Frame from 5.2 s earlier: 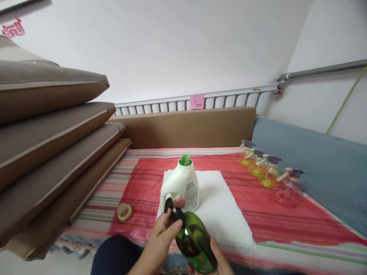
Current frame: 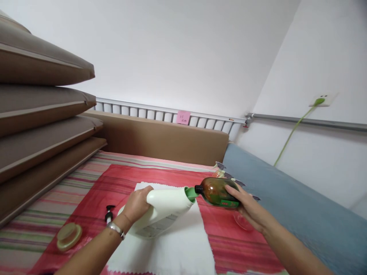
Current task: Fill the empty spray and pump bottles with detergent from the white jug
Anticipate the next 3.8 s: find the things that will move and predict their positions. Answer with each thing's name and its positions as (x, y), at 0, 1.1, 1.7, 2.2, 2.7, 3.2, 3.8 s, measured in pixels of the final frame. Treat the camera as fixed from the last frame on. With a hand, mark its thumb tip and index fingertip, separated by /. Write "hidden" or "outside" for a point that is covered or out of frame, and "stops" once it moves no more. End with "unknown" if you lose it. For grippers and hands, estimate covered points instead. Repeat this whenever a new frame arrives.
dark green bottle: (220, 192) (220, 188) (217, 186) (205, 183) (199, 181) (198, 181) (202, 187)
right hand: (225, 183)/(221, 178) (221, 180)/(220, 171) (215, 180)/(216, 167) (203, 188)/(203, 162) (199, 192)/(195, 164) (198, 191)/(193, 164) (202, 194)/(198, 166)

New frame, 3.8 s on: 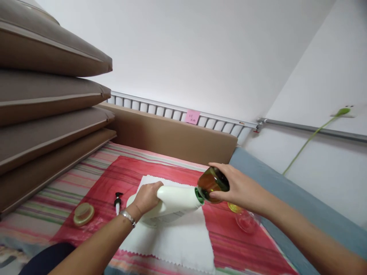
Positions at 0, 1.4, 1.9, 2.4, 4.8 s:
dark green bottle: (213, 184) hidden hidden hidden (167, 263)
black pump head with tube: (118, 201) (119, 201) (118, 199) (114, 192) (138, 221)
left hand: (158, 194)/(162, 191) (127, 199)/(124, 194) (123, 195)/(121, 196) (117, 190)/(112, 187) (142, 232)/(145, 215)

